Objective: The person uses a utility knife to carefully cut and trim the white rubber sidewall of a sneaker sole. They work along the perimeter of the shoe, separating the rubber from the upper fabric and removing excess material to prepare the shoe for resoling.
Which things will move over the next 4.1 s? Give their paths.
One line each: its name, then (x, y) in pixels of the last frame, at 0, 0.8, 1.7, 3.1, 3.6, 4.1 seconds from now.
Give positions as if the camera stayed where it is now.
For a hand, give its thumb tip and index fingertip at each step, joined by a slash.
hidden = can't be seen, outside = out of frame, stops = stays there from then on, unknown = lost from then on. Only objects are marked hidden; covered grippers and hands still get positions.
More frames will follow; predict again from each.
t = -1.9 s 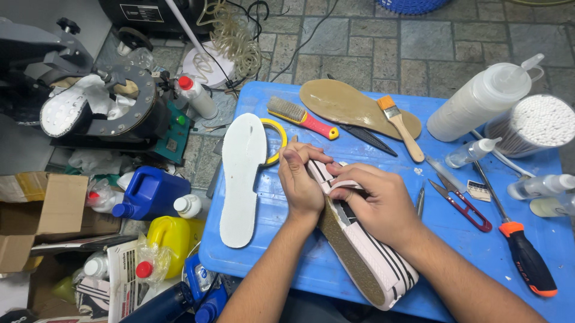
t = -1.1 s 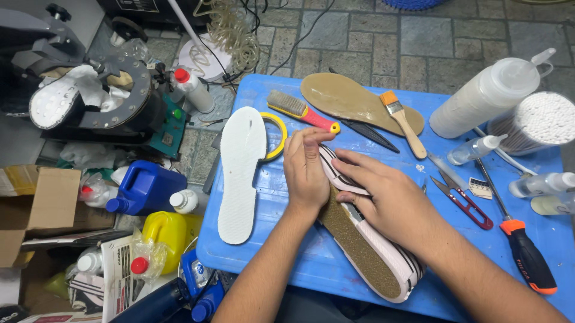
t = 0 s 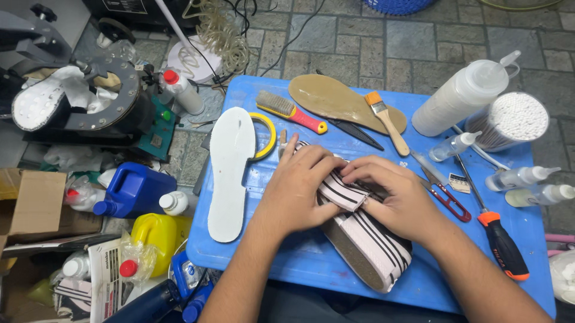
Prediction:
black canvas sneaker with striped white rubber sidewall: (355, 220) (347, 209) (349, 222) (347, 217) stops
red and black utility knife: hidden (440, 194) (374, 197) (368, 209) (358, 187) (359, 186)
left hand: (342, 207)/(341, 171) (335, 202)/(326, 186) (341, 169)/(338, 174) (343, 186)/(324, 176) (340, 174)/(325, 173) (344, 170)/(327, 172)
right hand: (362, 199)/(351, 182) (437, 191)/(425, 177) (370, 206)/(359, 190) (368, 216)/(355, 198) (360, 197)/(350, 178) (359, 192)/(352, 178)

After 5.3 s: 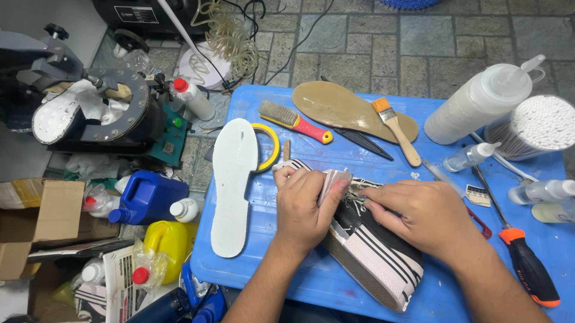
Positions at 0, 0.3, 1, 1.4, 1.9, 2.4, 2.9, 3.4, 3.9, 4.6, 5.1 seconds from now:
black canvas sneaker with striped white rubber sidewall: (354, 233) (357, 233) (352, 233) (352, 231) (355, 231) (355, 228) (357, 226) (356, 225) (358, 222) (349, 234) (352, 247)
red and black utility knife: (374, 199) (393, 202) hidden hidden hidden hidden hidden hidden hidden (449, 251) (449, 251)
left hand: (346, 183)/(329, 192) (342, 188)/(329, 191) (343, 222)/(306, 159) (336, 209)/(269, 162) (336, 199)/(280, 158) (349, 196)/(283, 152) (346, 195)/(287, 154) (340, 192)/(283, 154) (340, 195)/(285, 156) (352, 215)/(352, 201) (381, 207)/(362, 208)
right hand: (369, 207)/(363, 194) (392, 209)/(386, 191) (354, 235)/(335, 191) (333, 216)/(310, 196) (331, 175)/(327, 175) (335, 194)/(327, 180) (343, 205)/(339, 185) (335, 182)/(329, 180) (337, 162)/(335, 163) (348, 236)/(363, 191) (345, 231)/(361, 211)

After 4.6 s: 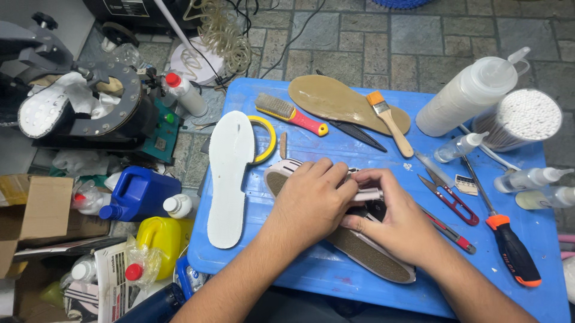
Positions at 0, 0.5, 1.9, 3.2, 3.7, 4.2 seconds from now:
black canvas sneaker with striped white rubber sidewall: (346, 220) (348, 232) (339, 243) (351, 225) stops
left hand: (349, 201)/(348, 188) (377, 192)/(358, 194) (345, 185)/(352, 180) (348, 202)/(296, 149) (342, 200)/(289, 151) (352, 201)/(363, 176)
right hand: (345, 222)/(358, 179) (341, 218)/(356, 199) (322, 206)/(314, 167) (329, 173)/(326, 155) (322, 158)/(319, 154) (347, 194)/(364, 164)

